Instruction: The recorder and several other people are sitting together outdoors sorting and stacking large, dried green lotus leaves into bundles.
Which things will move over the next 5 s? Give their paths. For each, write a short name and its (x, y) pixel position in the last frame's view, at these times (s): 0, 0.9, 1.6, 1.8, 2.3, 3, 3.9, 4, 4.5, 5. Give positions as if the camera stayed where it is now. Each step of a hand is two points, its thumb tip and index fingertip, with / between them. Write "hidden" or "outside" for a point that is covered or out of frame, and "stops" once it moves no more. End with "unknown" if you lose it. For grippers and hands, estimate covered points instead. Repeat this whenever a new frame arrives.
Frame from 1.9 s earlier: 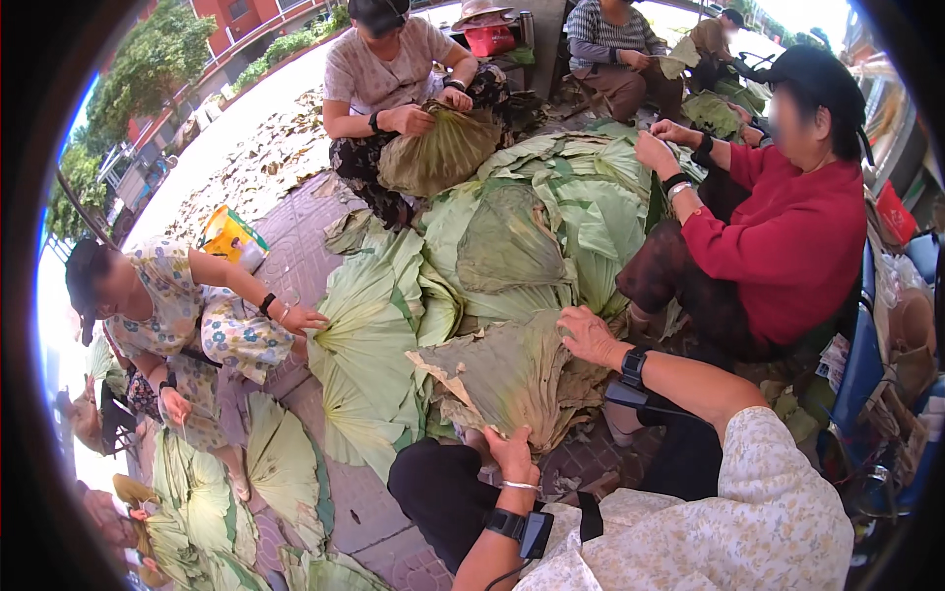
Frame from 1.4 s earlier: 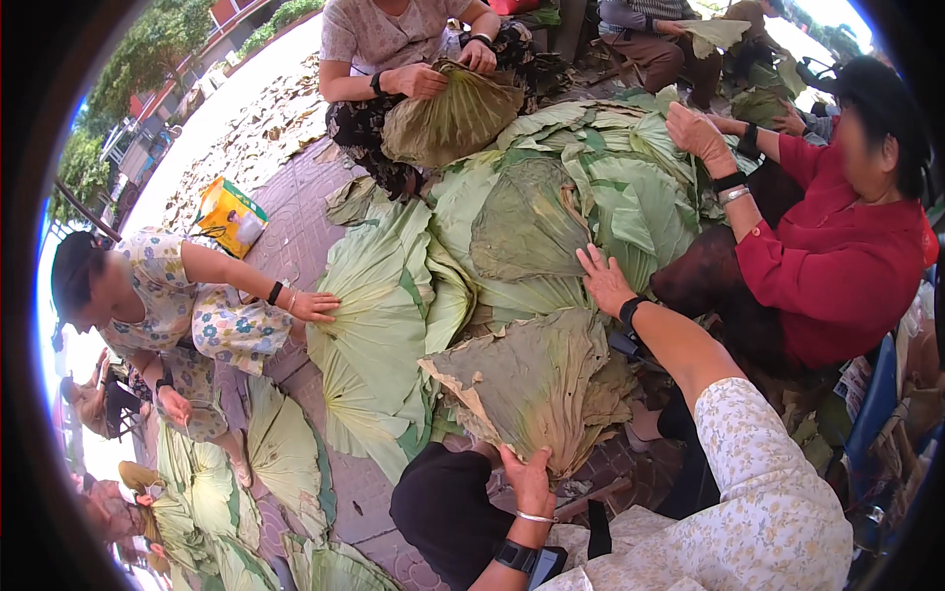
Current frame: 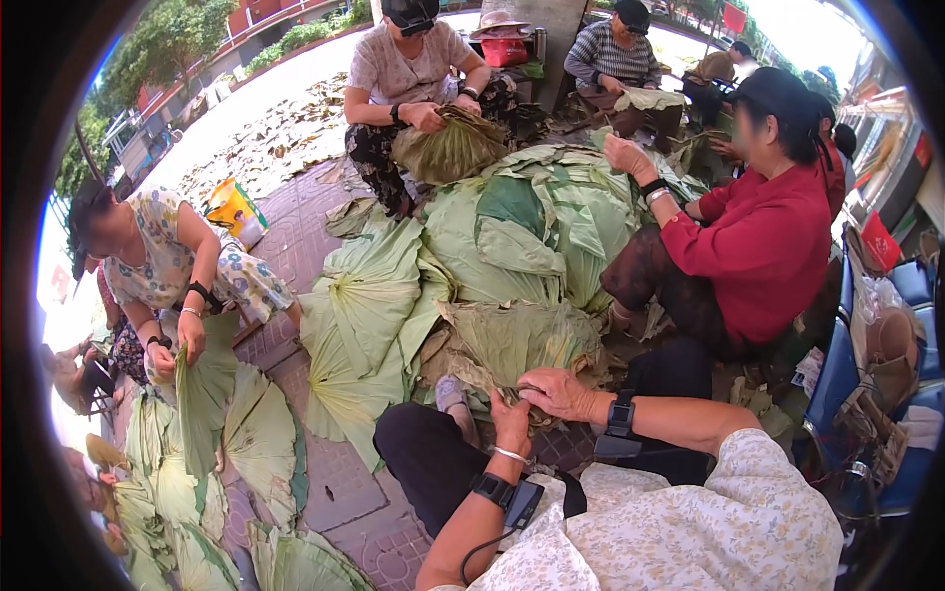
bundle of dried lotus leaves: (509, 355) (510, 346) (506, 343) (506, 350) (506, 342) (428, 330) (376, 326) (369, 329) stops
olive green dried lotus leaf: (520, 340) (503, 336) (496, 337) (499, 342) (503, 339) (414, 331) (361, 331) stops
grey-brown dried lotus leaf: hidden hidden hidden hidden hidden hidden (451, 350) (451, 350) (431, 357) (438, 364)
left hand: (528, 399)/(510, 383) (515, 397)/(501, 376) (505, 387)/(491, 373) (513, 394)/(492, 376) (503, 390)/(482, 374) (417, 384)/(425, 378) (359, 377)/(364, 373) (353, 379)/(358, 375) stops
right hand: (526, 400)/(523, 387) (537, 402)/(524, 389) (539, 402)/(525, 394) (560, 379)/(548, 371) (573, 399)/(575, 390) (485, 396)/(478, 375) (499, 373)/(503, 359) (484, 364)/(492, 355) (441, 354)/(459, 350) (446, 351)/(451, 351)

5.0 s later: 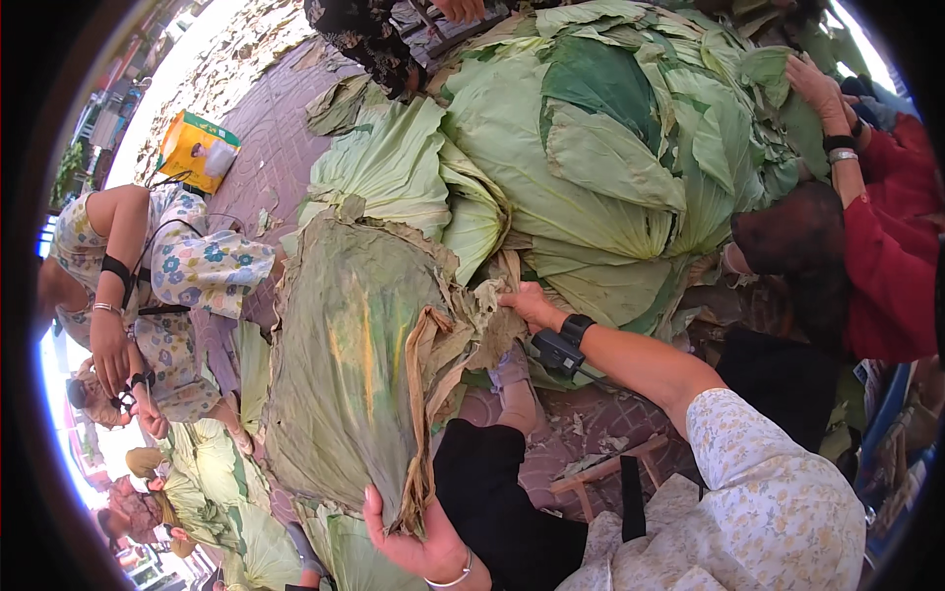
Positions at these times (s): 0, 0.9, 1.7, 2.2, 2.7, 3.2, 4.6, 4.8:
bundle of dried lotus leaves: (362, 369) (380, 385) (390, 379) (393, 388) (422, 408) (547, 429) (537, 390) (489, 383)
olive green dried lotus leaf: (349, 365) (369, 381) (376, 374) (379, 383) (404, 401) (549, 425) hidden hidden
dried lotus leaf with pale fold: hidden (663, 265) (663, 265) (655, 299) (676, 302) (687, 189) (531, 321) (488, 321)
grey-brown dried lotus leaf: (484, 322) (639, 352) stops
left hand: (362, 495)/(368, 472) (381, 479)/(388, 471) (386, 473)/(387, 456) (414, 469)/(384, 437) (440, 491)/(386, 446) (562, 493)/(520, 454) (546, 489)/(502, 440) (517, 485)/(463, 440)
right hand: (495, 299)/(502, 296) (702, 307)/(717, 282) (623, 374)/(612, 372) (710, 341)/(700, 330) (724, 375)/(736, 317) (787, 412)/(812, 363) (693, 351)/(683, 335) (692, 337)/(684, 312)

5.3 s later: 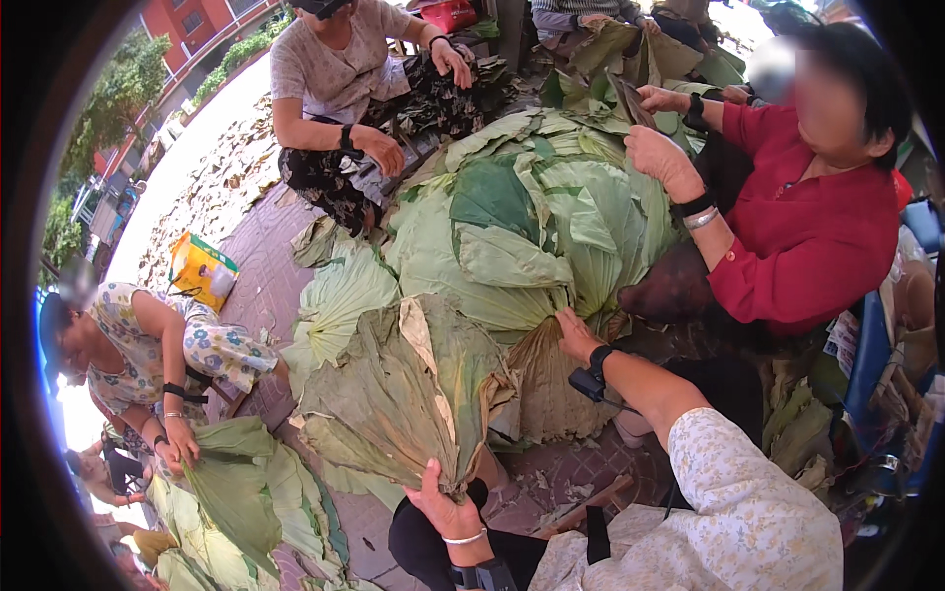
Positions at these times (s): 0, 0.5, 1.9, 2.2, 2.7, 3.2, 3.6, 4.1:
bundle of dried lotus leaves: (406, 392) (418, 393) (445, 408) (418, 414) (336, 431) (368, 411) (413, 395) (425, 392)
grey-brown dried lotus leaf: (549, 387) (546, 407) (448, 390) (421, 395) (335, 418) (363, 400) (401, 390) (412, 387)
left hand: (431, 466)/(407, 456) (439, 462)/(410, 448) (475, 462)/(445, 440) (420, 468)/(418, 453) (392, 488)/(365, 479) (427, 489)/(399, 482) (404, 477)/(408, 470) (412, 474)/(416, 467)
right hand: (564, 340)/(559, 312) (549, 374)/(553, 367) (491, 474)/(482, 463) (458, 494)/(446, 475) (466, 525)/(445, 492) (549, 436)/(547, 418) (586, 401)/(589, 386) (616, 376)/(618, 383)

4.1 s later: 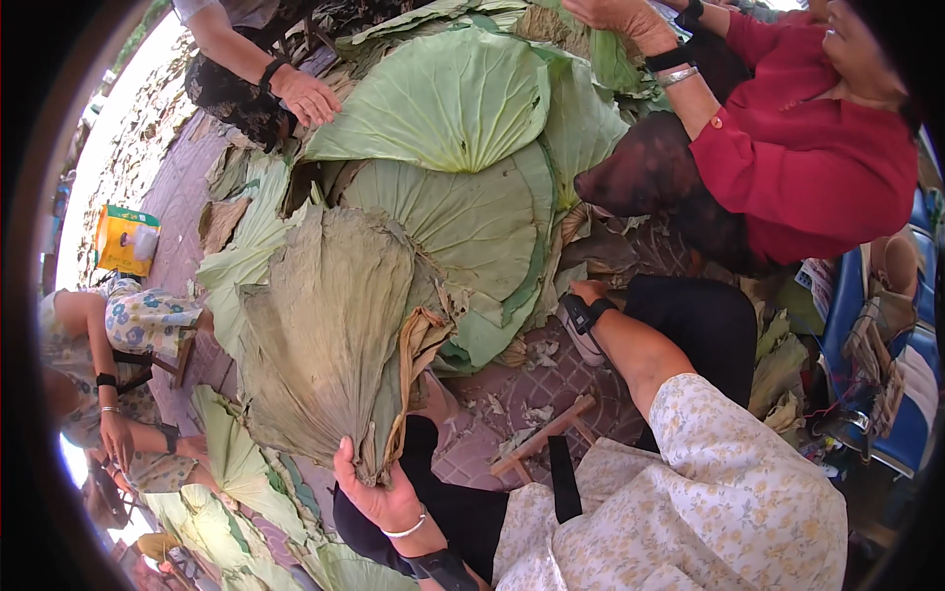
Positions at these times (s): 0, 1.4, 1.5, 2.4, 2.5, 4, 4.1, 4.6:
bundle of dried lotus leaves: (337, 337) (364, 308) (366, 310) (357, 336) (347, 348) (383, 335) (364, 324) (364, 289)
grey-brown dried lotus leaf: (325, 331) (354, 301) (356, 303) (350, 327) (339, 341) hidden hidden hidden
pinkish-brown dried lotus leaf: hidden (583, 271) (581, 274) (547, 269) (545, 263) (403, 315) (384, 307) (399, 275)
left hand: (339, 446)/(342, 434) (376, 423)/(365, 417) (375, 422)/(365, 416) (370, 417)/(354, 395) (368, 423)/(344, 399) (412, 397)/(387, 373) (414, 398)/(381, 373) (423, 410)/(378, 383)
right hand: (569, 284)/(572, 292) (625, 260)/(635, 234) (625, 263)/(634, 236) (621, 205)/(617, 199) (624, 190)/(615, 184) (442, 464)/(429, 421) (449, 402)/(443, 352) (505, 275)/(521, 223)

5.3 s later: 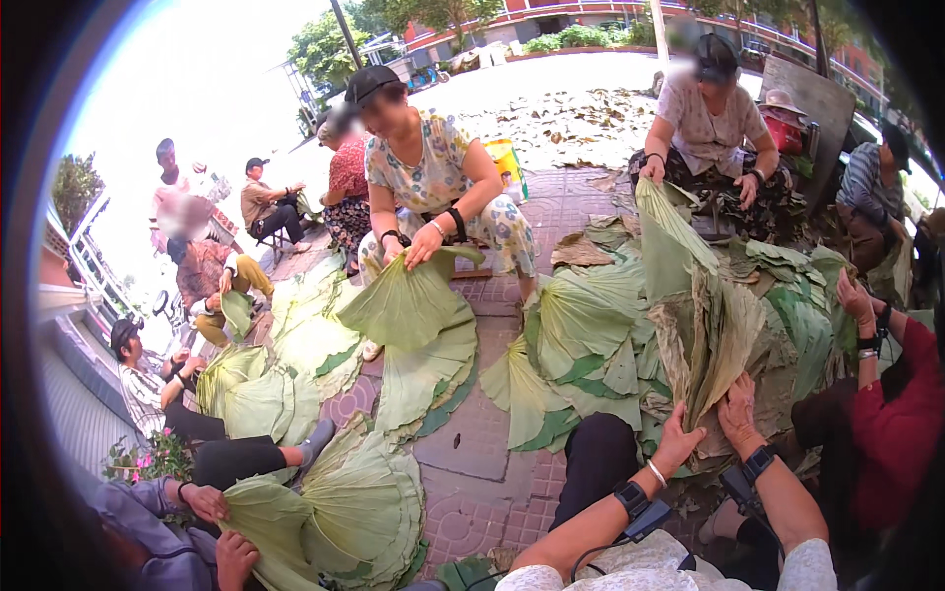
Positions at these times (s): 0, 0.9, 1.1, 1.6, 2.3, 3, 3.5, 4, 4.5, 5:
bundle of dried lotus leaves: (706, 347) (662, 388) (662, 384) (692, 378) (662, 342) (648, 330) (647, 333) (650, 335) (650, 352) (676, 357)
pinkish-brown dried lotus leaf: (712, 347) hidden hidden (696, 376) (667, 344) (649, 330) (648, 332) (653, 333) (658, 350) hidden
yellow-green ragged lotus leaf: hidden hidden hidden hidden hidden hidden hidden (740, 379) (774, 307) (696, 348)
left hand: (703, 429)/(689, 401) (699, 435)/(701, 393) (698, 427)/(695, 389) (694, 417)/(679, 389) (655, 391)/(631, 363) (629, 399)/(638, 369) (632, 396)/(637, 370) (628, 381)/(606, 360) (648, 400)/(634, 372) (674, 410)/(666, 379)
right hand: (720, 393)/(724, 370) (690, 391)/(688, 384) (695, 384)/(694, 374) (724, 395)/(729, 379) (753, 419)/(752, 421) (659, 443)/(667, 419) (668, 429)/(667, 425) (770, 363)/(765, 355) (825, 276)/(819, 266) (700, 395)/(702, 371)

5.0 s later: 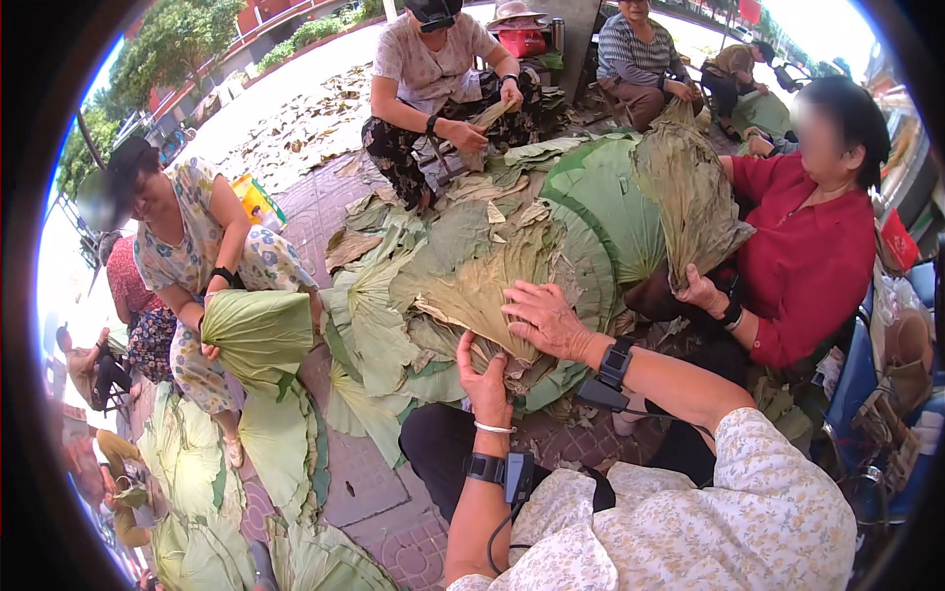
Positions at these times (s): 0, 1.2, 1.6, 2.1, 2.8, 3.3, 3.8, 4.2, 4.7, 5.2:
bundle of dried lotus leaves: (472, 307) (515, 308) (509, 308) (518, 352) (559, 370) (564, 361) (567, 373) (569, 384) (570, 342) (588, 382)
yellow-green ragged lotus leaf: (487, 288) (519, 303) (516, 303) (520, 343) (561, 363) (567, 352) (570, 364) (572, 375) (570, 342) (588, 378)
left hand: (501, 358)/(475, 333) (507, 364)/(479, 340) (511, 364)/(479, 340) (511, 385)/(489, 372) (547, 400)/(533, 386) (550, 399)/(539, 387) (551, 399)/(538, 390) (554, 414)/(543, 409) (530, 402)/(523, 394) (537, 417)/(548, 415)
right hand: (518, 329)/(507, 306) (534, 357)/(536, 333) (554, 352)/(531, 369) (525, 375)/(521, 377) (556, 394)/(552, 397) (562, 395)/(558, 398) (565, 401)/(561, 403) (567, 412)/(564, 412) (544, 407)/(534, 406) (552, 417)/(549, 422)

